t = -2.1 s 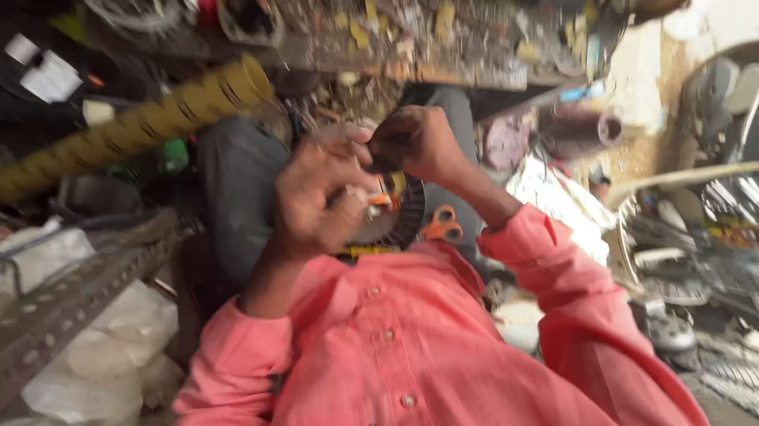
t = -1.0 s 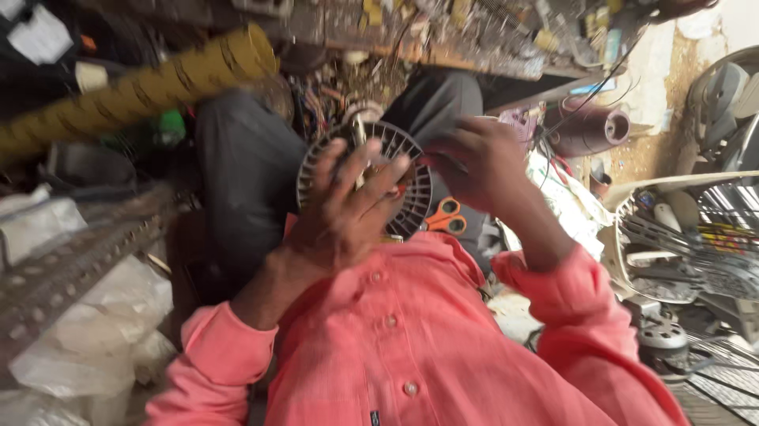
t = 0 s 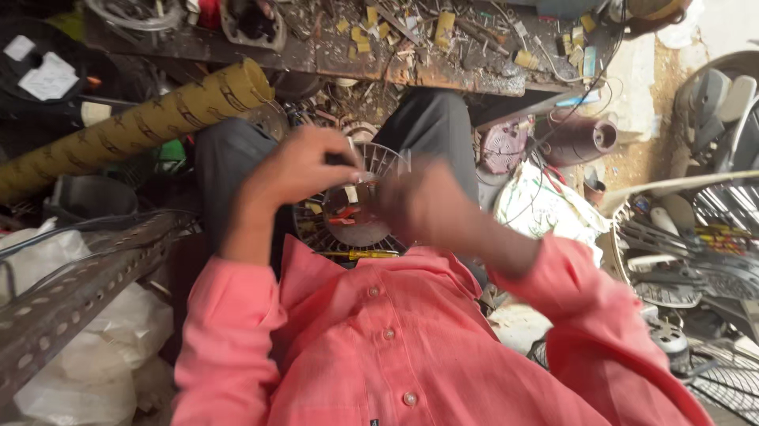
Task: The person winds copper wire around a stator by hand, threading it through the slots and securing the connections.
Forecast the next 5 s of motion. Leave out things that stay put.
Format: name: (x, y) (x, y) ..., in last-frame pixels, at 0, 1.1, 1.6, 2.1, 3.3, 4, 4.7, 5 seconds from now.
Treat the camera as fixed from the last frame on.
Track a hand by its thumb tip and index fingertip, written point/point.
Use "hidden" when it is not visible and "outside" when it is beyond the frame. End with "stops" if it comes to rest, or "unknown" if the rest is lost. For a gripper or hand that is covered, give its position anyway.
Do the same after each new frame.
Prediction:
motor stator with shaft and copper coils: (353, 204) (369, 200) (378, 191) (372, 203) (359, 201) (365, 183) (377, 188) (375, 200)
thin copper wire: hidden (388, 95) (380, 126) (418, 175) hidden (386, 209) (386, 143) (386, 111)
left hand: (359, 170)/(361, 158) (361, 138)/(363, 133) (372, 194)/(377, 193) (377, 212)/(374, 203) (368, 167)/(363, 154) (352, 166)/(354, 158) (362, 175)/(370, 167) (366, 169)/(371, 160)
right hand: (380, 211)/(392, 206) (382, 127)/(385, 122) (385, 151)/(386, 142) (424, 185)/(426, 179) (387, 200)/(397, 186) (404, 219)/(406, 220) (412, 217)/(416, 211) (384, 131)/(388, 124)

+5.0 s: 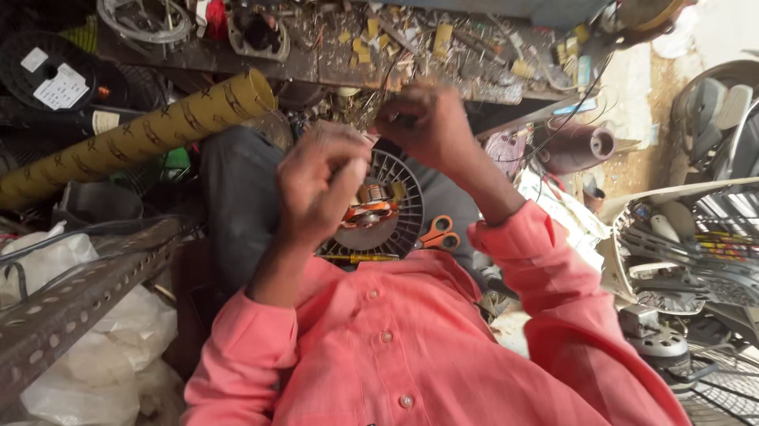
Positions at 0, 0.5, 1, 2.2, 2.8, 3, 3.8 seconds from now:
motor stator with shaft and copper coils: (370, 205) (367, 192) (364, 205) (366, 196) (371, 204) (356, 213) (357, 199)
thin copper wire: (377, 112) (405, 136) (380, 93) (368, 116) (367, 142) hidden hidden
left hand: (359, 174)/(363, 164) (362, 217)/(366, 208) (370, 135)/(358, 131) (348, 153)/(351, 144) (365, 200)/(368, 190) (360, 164)/(348, 149) (361, 154)/(350, 147)
right hand: (376, 132)/(379, 125) (414, 217)/(399, 207) (381, 121)/(388, 118) (366, 136)/(369, 128) (369, 151)/(370, 139) (375, 185)/(373, 183) (371, 154)/(367, 152)

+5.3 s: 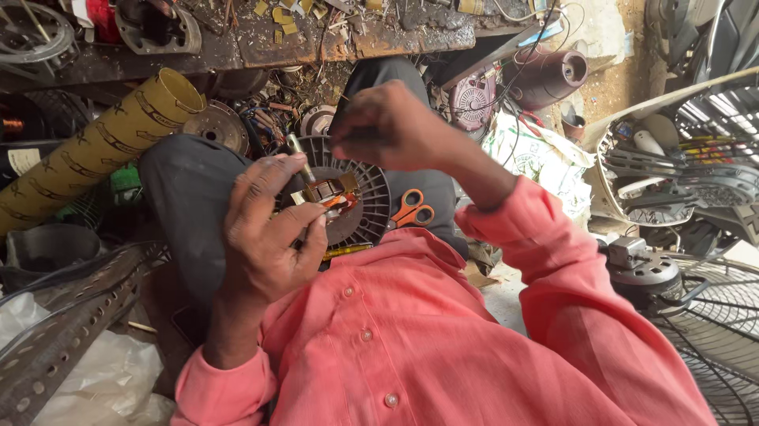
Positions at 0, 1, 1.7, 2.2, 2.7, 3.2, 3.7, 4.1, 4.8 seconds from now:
motor stator with shaft and copper coils: (325, 196) (312, 190) (324, 189) (307, 200) (318, 208) (318, 195) (320, 191) (315, 201) (321, 199)
thin copper wire: (331, 144) hidden hidden (326, 190) (309, 83) (351, 130) (373, 103) (290, 69) (322, 106)
left hand: (318, 217)/(314, 206) (301, 179)/(299, 169) (306, 179)/(307, 169) (313, 169)/(310, 158) (305, 135)/(300, 129) (325, 217)/(333, 211) (344, 223)/(338, 213) (287, 135)/(282, 136) (310, 132)/(298, 123)
right hand: (341, 153)/(337, 142) (375, 232)/(372, 226) (383, 230)/(371, 224) (348, 207)/(352, 201) (322, 103)/(328, 99) (362, 209)/(354, 198) (375, 103)/(388, 90) (294, 68)/(312, 62) (330, 109)/(339, 107)

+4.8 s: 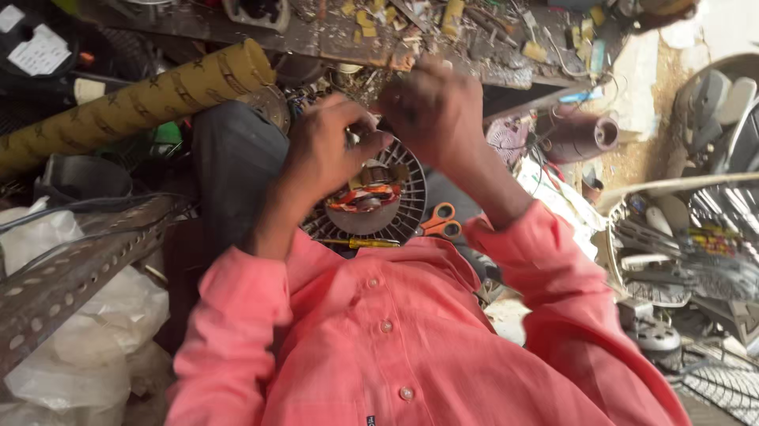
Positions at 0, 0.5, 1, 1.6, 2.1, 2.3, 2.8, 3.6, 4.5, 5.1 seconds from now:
motor stator with shaft and copper coils: (365, 189) (368, 186) (361, 181) (365, 173) (353, 179) (355, 177) (354, 181) (371, 184) (362, 192) (368, 186)
thin copper wire: (382, 104) (369, 115) (425, 117) (409, 112) (389, 227) (401, 133) (386, 200) (363, 126) (372, 100) (376, 86)
left hand: (369, 125)/(359, 115) (362, 177)/(368, 166) (372, 203)/(372, 199) (369, 196)/(372, 187) (340, 165)/(345, 156) (348, 171)/(359, 158) (344, 141)/(345, 133) (373, 190)/(370, 182) (368, 128)/(350, 124) (365, 115)/(358, 116)
right hand: (389, 108)/(397, 108) (371, 122)/(371, 115) (418, 200)/(414, 191) (405, 174)/(400, 164) (408, 260)/(390, 247) (414, 240)/(398, 226) (388, 229)/(375, 217) (369, 130)/(370, 122) (378, 124)/(378, 116) (385, 90)/(389, 85)

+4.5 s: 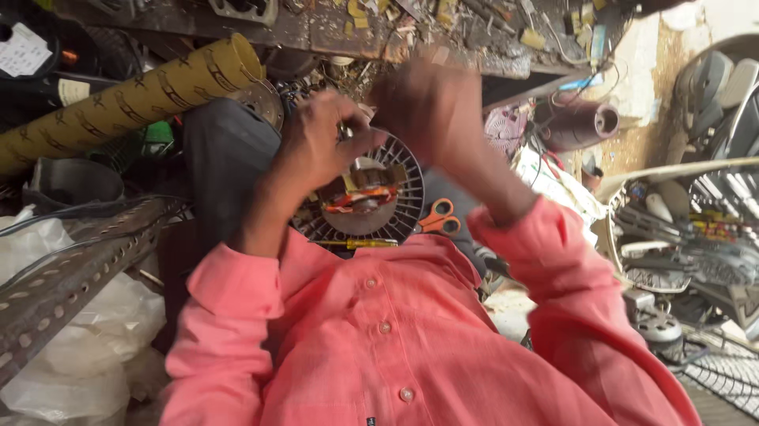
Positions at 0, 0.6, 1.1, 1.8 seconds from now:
motor stator with shaft and copper coils: (361, 189) (367, 183) (375, 183) (366, 200)
thin copper wire: (374, 95) (377, 80) (376, 116) (385, 81)
left hand: (369, 123)/(349, 119) (365, 110)/(358, 110) (375, 180)/(380, 170) (370, 134)/(364, 139)
right hand: (379, 119)/(379, 110) (387, 84)/(391, 79) (382, 129)/(384, 120) (392, 106)/(394, 104)

